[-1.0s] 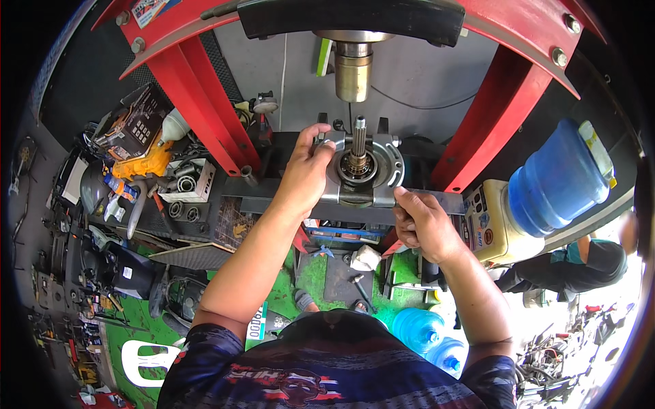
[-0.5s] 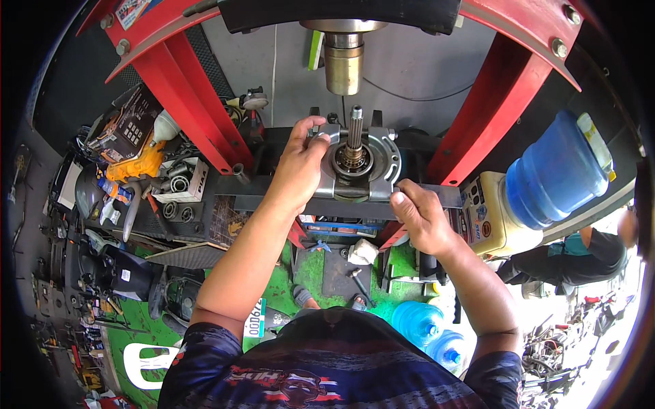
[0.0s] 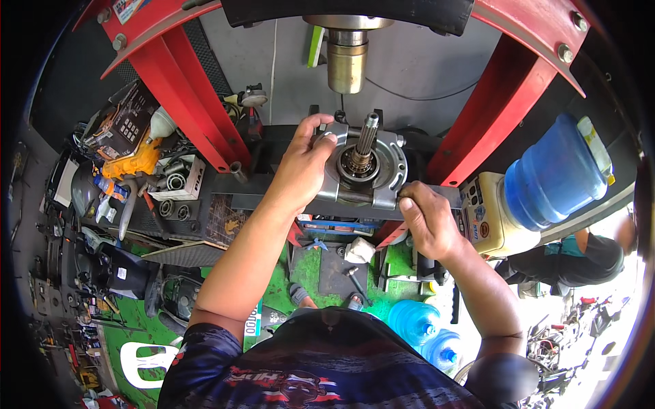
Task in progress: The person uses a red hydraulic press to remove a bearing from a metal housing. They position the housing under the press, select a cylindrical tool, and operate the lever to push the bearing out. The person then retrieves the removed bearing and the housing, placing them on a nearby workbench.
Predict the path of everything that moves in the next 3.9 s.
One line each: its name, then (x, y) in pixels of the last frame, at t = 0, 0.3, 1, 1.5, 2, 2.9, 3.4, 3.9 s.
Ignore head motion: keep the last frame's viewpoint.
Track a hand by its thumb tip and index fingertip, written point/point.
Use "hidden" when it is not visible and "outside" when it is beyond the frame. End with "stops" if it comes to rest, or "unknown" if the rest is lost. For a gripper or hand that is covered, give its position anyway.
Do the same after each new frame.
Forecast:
crankshaft with silver bearing separator clamp: (359, 166) (360, 165) (359, 163) (355, 165) (347, 159) (346, 164) (368, 218) (354, 273)
left hand: (332, 137)/(331, 122) (331, 136)/(331, 122) (332, 137)/(332, 121) (329, 138)/(327, 122) (324, 135)/(321, 119) (324, 137)/(320, 120) (347, 204)/(329, 162) (261, 260)/(328, 246)
right hand: (403, 202)/(402, 199) (402, 198)/(402, 203) (401, 198)/(399, 204) (398, 187)/(396, 215) (397, 135)/(392, 138) (394, 139)/(385, 163) (395, 214)/(371, 206) (367, 291)/(375, 233)

